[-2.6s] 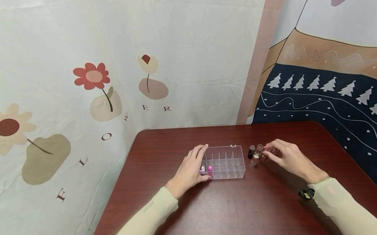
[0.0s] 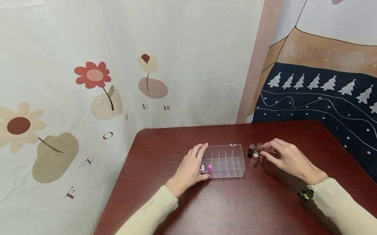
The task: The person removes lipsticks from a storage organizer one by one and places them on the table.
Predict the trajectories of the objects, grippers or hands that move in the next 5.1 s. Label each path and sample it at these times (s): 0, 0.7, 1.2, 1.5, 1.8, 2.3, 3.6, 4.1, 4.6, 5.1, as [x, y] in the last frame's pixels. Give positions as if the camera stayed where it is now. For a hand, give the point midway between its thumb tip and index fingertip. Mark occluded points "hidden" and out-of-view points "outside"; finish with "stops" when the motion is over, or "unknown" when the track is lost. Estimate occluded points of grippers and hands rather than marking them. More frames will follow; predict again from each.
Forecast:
bright pink lipstick: [210, 170] [210, 170] [210, 170] [210, 170] [210, 170] [210, 170] [211, 170] [212, 168] [217, 163] [225, 160]
right hand: [259, 153] [243, 157] [229, 160] [220, 163] [213, 165] [207, 166] [205, 167] [207, 164] [213, 161] [222, 159]

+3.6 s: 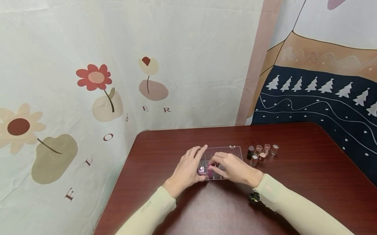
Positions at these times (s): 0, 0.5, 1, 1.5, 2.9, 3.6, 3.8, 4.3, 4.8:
bright pink lipstick: [210, 172] [212, 169] [217, 164] [224, 161] [259, 152] [273, 149] [273, 151] [271, 154] [269, 158]
right hand: [204, 168] [207, 166] [213, 163] [221, 160] [255, 147] [269, 144] [270, 146] [267, 151] [265, 155]

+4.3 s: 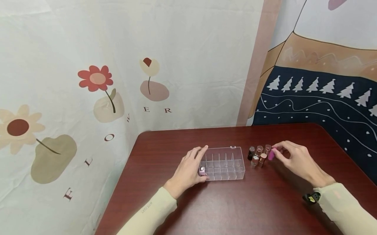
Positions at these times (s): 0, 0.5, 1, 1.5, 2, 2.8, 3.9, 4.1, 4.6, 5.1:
right hand: [268, 152] [266, 155] [266, 157] [265, 156] [268, 153] [265, 152] [239, 157] [229, 160] [209, 166] [201, 169]

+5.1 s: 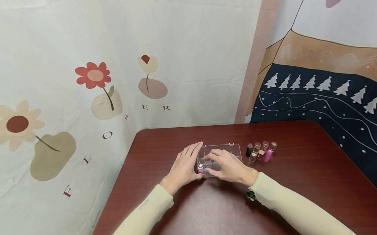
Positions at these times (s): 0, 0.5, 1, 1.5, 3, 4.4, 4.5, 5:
lilac and blue gradient lipstick: [201, 168] [201, 168] [201, 168] [201, 168] [216, 159] [252, 149] [255, 149] [265, 147]
right hand: [199, 166] [196, 168] [196, 169] [195, 169] [212, 158] [250, 147] [253, 146] [265, 143]

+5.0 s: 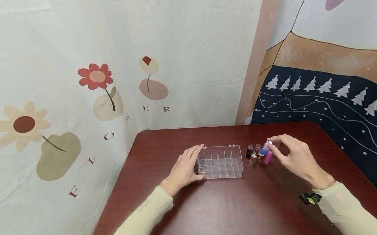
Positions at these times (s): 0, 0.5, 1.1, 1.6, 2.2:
lilac and blue gradient lipstick: [266, 148] [276, 148] [280, 152] [278, 155] hidden
right hand: [265, 145] [274, 145] [277, 149] [275, 152] unknown

